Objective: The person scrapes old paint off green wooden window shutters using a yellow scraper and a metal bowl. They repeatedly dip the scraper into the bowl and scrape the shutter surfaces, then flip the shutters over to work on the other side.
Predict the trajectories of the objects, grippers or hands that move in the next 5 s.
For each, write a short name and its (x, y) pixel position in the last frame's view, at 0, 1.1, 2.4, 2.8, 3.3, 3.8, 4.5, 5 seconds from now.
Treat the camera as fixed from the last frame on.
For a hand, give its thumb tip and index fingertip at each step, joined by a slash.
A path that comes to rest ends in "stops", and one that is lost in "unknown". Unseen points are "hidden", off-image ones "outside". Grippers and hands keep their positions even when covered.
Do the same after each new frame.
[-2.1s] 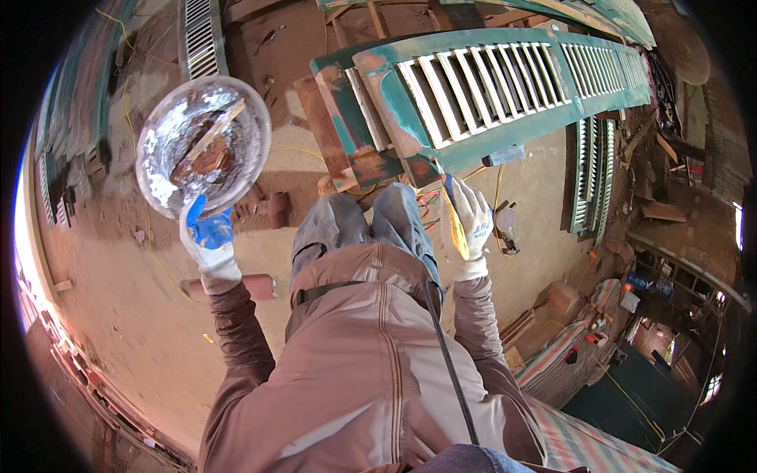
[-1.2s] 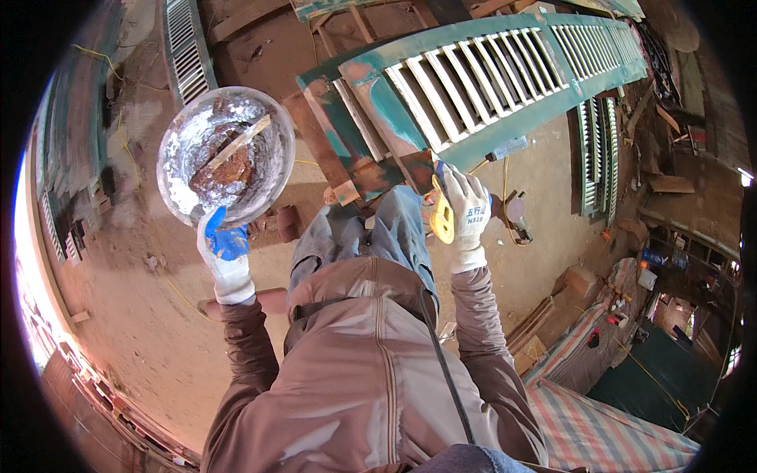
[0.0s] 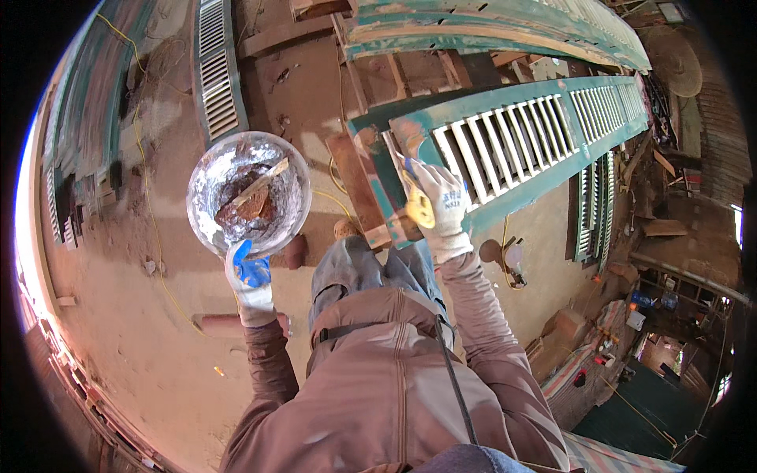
metal bowl of brown filler with a wooden stick: (250, 196) (470, 85) (436, 83) (432, 85) (437, 95) (438, 93) (528, 95) (520, 95)
yellow-handled scraper: (415, 195) (593, 200) (587, 189) (589, 177) (589, 148) (605, 177) (633, 171) (628, 138)
left hand: (234, 250)/(243, 239) (438, 106)/(435, 93) (425, 140)/(406, 113) (419, 140)/(405, 120) (431, 151)/(409, 131) (435, 149)/(416, 127) (543, 135)/(514, 110) (537, 137)/(511, 115)
right hand: (414, 182)/(413, 162) (590, 199)/(597, 186) (586, 179)/(587, 166) (590, 170)/(591, 156) (586, 144)/(590, 129) (601, 170)/(605, 159) (631, 165)/(634, 156) (628, 135)/(631, 126)

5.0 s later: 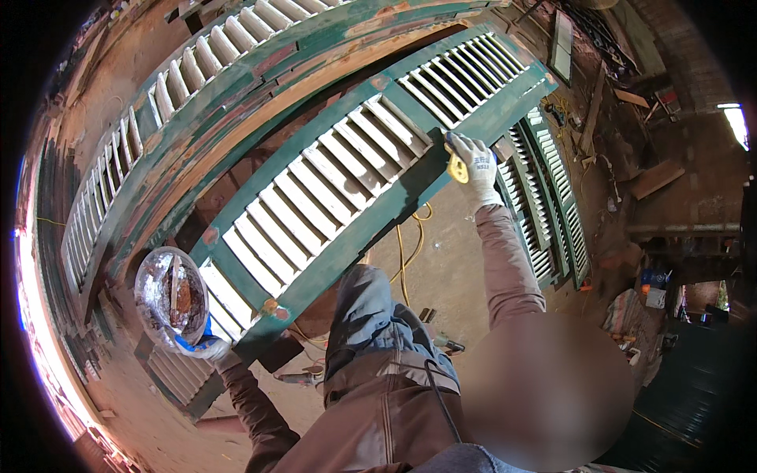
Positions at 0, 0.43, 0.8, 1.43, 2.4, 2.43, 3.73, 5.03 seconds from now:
metal bowl of brown filler with a wooden stick: (172, 298) (173, 304) (172, 311) (172, 311) hidden hidden hidden (271, 152)
yellow-handled scraper: (454, 158) (468, 172) (467, 188) (463, 194) (455, 192) (456, 195) (472, 135) (465, 167)
left hand: (183, 341)/(168, 327) (180, 335)/(166, 321) (169, 322)/(156, 307) (166, 312)/(154, 297) unknown
right hand: (454, 154)/(452, 134) (463, 165)/(460, 151) (459, 177)/(453, 161) (457, 181)/(454, 167) (456, 177)/(453, 163) (456, 178)/(452, 163) (455, 133)/(450, 111) (456, 167)/(455, 151)

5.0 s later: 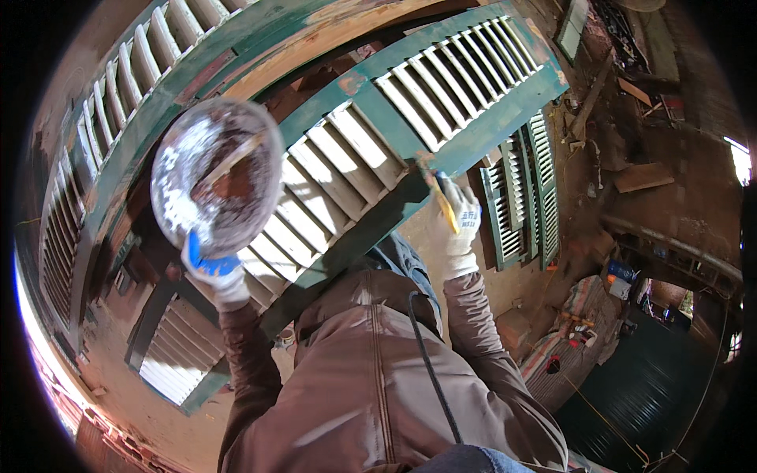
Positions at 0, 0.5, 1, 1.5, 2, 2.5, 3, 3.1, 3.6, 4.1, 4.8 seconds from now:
metal bowl of brown filler with a wooden stick: (218, 177) (289, 156) (304, 156) (261, 165) (237, 179) (240, 184) (240, 187) (242, 185) (239, 178) (236, 180) (213, 177)
yellow-handled scraper: (440, 197) (361, 159) (336, 117) (433, 150) (369, 141) (384, 131) (386, 145) (392, 127) (372, 129) (371, 129) (516, 198)
left hand: (224, 242)/(191, 233) (280, 231)/(274, 211) (287, 229)/(290, 210) (258, 230)/(246, 213) (253, 243)/(234, 235) (257, 247)/(243, 236) (247, 246)/(229, 235) (250, 244)/(235, 231) (260, 246)/(235, 231) (256, 244)/(231, 227) (224, 235)/(201, 228)
right hand: (429, 195)/(431, 177) (340, 180)/(344, 167) (315, 171)/(313, 157) (396, 153)/(394, 137) (378, 133)/(378, 105) (388, 128)/(389, 103) (382, 129)/(378, 110) (386, 120)/(385, 99) (378, 124)/(373, 100) (363, 124)/(362, 100) (501, 183)/(503, 170)

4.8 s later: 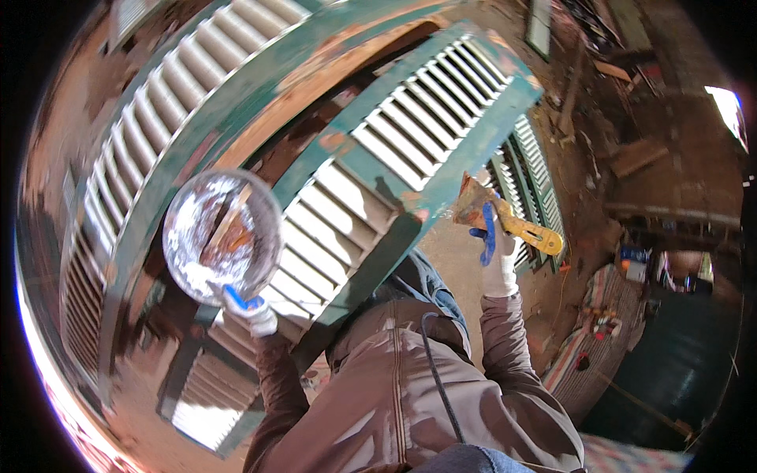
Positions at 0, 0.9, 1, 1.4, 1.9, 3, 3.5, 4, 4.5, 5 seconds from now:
metal bowl of brown filler with a wooden stick: (222, 238) (416, 88) (418, 89) (436, 92) (431, 95) (411, 106) (416, 105) (416, 110) (415, 105) (401, 112)
yellow-handled scraper: (506, 220) (534, 108) (522, 106) (535, 103) (534, 98) (540, 92) (514, 55) (495, 48) (487, 44) (486, 47)
left hand: (240, 289)/(218, 286) (408, 148)/(378, 137) (405, 145)/(380, 136) (433, 157)/(399, 134) (421, 156)/(401, 137) (388, 147)/(364, 140) (401, 156)/(389, 147) (413, 167)/(397, 156) (416, 165)/(399, 153) (399, 164)/(379, 155)
right hand: (490, 208)/(490, 195) (533, 100)/(530, 85) (523, 98)/(521, 85) (531, 97)/(528, 84) (526, 92)/(524, 82) (530, 91)/(524, 84) (506, 54)/(499, 44) (487, 48)/(479, 41) (482, 41)/(476, 35) (478, 44)/(471, 39)

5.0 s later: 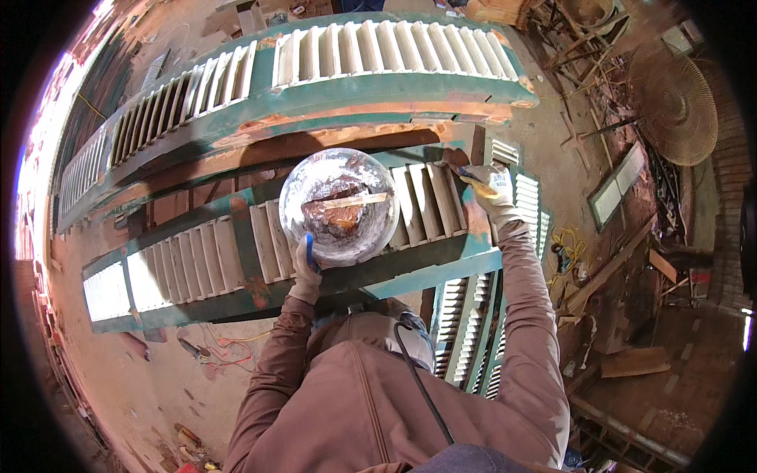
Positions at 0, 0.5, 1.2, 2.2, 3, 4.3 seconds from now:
metal bowl of brown filler with a wooden stick: (338, 207) (349, 204) (277, 168) (196, 92) stops
yellow-handled scraper: (475, 183) (499, 203) (536, 340) (413, 413) (447, 391) (420, 342)
green wooden shutter with white slats: (270, 242) (270, 242) (270, 242) (270, 242) (256, 223) (261, 234)
left hand: (316, 248)/(305, 231) (331, 228)/(325, 212) (234, 208)/(253, 194) (253, 184)/(253, 163) (357, 196)/(341, 168) (356, 172)/(339, 156)
right hand: (467, 177)/(463, 168) (487, 199)/(486, 187) (528, 317)/(542, 301) (419, 402)/(420, 394) (451, 381)/(445, 372) (419, 334)/(414, 324)

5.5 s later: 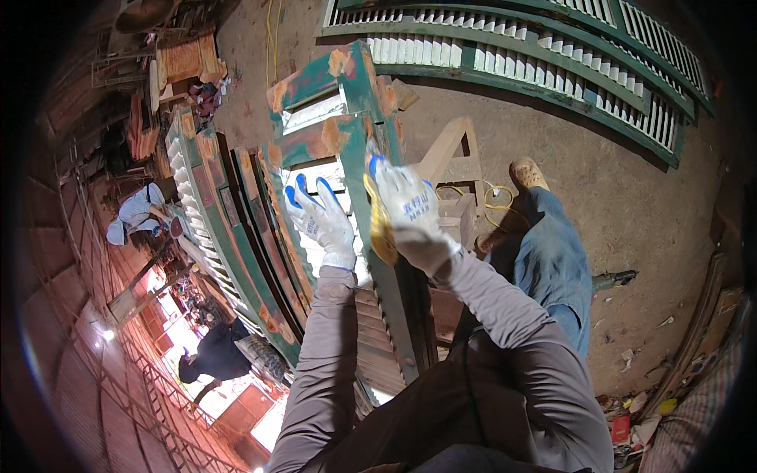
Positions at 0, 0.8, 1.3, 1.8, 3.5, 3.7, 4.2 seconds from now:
yellow-handled scraper: (377, 203) (395, 188) (443, 172) (414, 185) (415, 206) (437, 196) (438, 170)
right hand: (385, 197)/(379, 161) (393, 175)/(386, 145) (416, 169)/(411, 144) (397, 169)/(390, 147) (405, 199)/(397, 173) (419, 186)/(408, 165) (423, 177)/(412, 151)

